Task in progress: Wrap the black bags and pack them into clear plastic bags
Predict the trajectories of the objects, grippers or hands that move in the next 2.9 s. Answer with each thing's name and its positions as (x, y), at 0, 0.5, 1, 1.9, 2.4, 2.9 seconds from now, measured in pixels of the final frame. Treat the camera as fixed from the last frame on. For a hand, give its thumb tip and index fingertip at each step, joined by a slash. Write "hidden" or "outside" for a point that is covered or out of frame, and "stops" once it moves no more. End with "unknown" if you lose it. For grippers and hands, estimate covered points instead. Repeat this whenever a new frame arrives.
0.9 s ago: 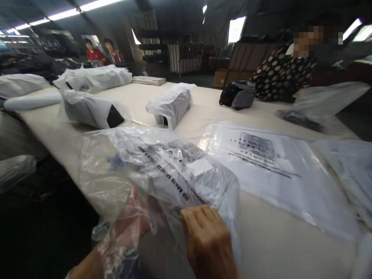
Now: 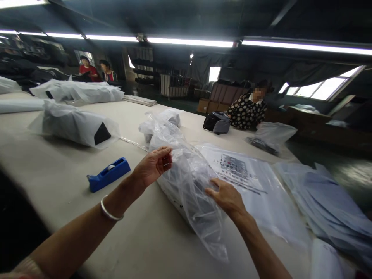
wrapped black bag in clear plastic bag: (185, 180) (172, 176) (172, 188) (190, 173) (198, 167) (198, 167)
clear printed plastic bag: (244, 180) (244, 180) (244, 180) (237, 178) (235, 177) (241, 176)
left hand: (170, 150)/(168, 150) (173, 166)/(177, 150) (186, 153)/(182, 155) unknown
right hand: (210, 186)/(213, 179) (226, 164)/(227, 173) (209, 189)/(201, 203) (234, 197)/(236, 197) (246, 178)/(245, 186) (246, 188)/(243, 189)

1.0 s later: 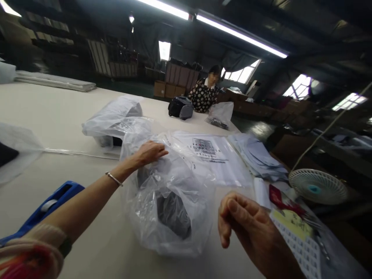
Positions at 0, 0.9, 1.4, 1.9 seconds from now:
wrapped black bag in clear plastic bag: (166, 198) (179, 173) (185, 162) (185, 162)
right hand: (231, 196)/(223, 210) (210, 174)/(212, 174) (217, 156)/(216, 163) (220, 164)/(218, 166)

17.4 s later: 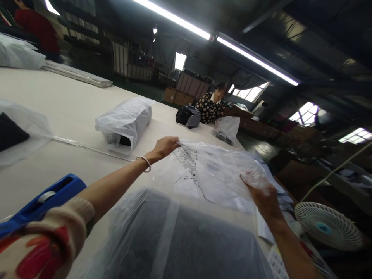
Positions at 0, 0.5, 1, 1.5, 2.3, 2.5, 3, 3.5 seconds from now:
clear printed plastic bag: (209, 174) (195, 200) (172, 225) (174, 200) (214, 193) (213, 196) (211, 199) (207, 183)
left hand: (180, 145)/(177, 146) (150, 211)/(148, 203) (163, 201)/(167, 192) (170, 159)/(171, 160) (185, 158)/(185, 153) (204, 171)/(202, 166) (238, 185)/(229, 185) (232, 165)/(225, 169)
right hand: (244, 177)/(246, 174) (250, 222)/(258, 236) (197, 234)/(185, 231) (218, 180)/(219, 182) (248, 171)/(250, 169) (252, 166)/(254, 175) (243, 170)/(245, 169) (231, 197)/(235, 194)

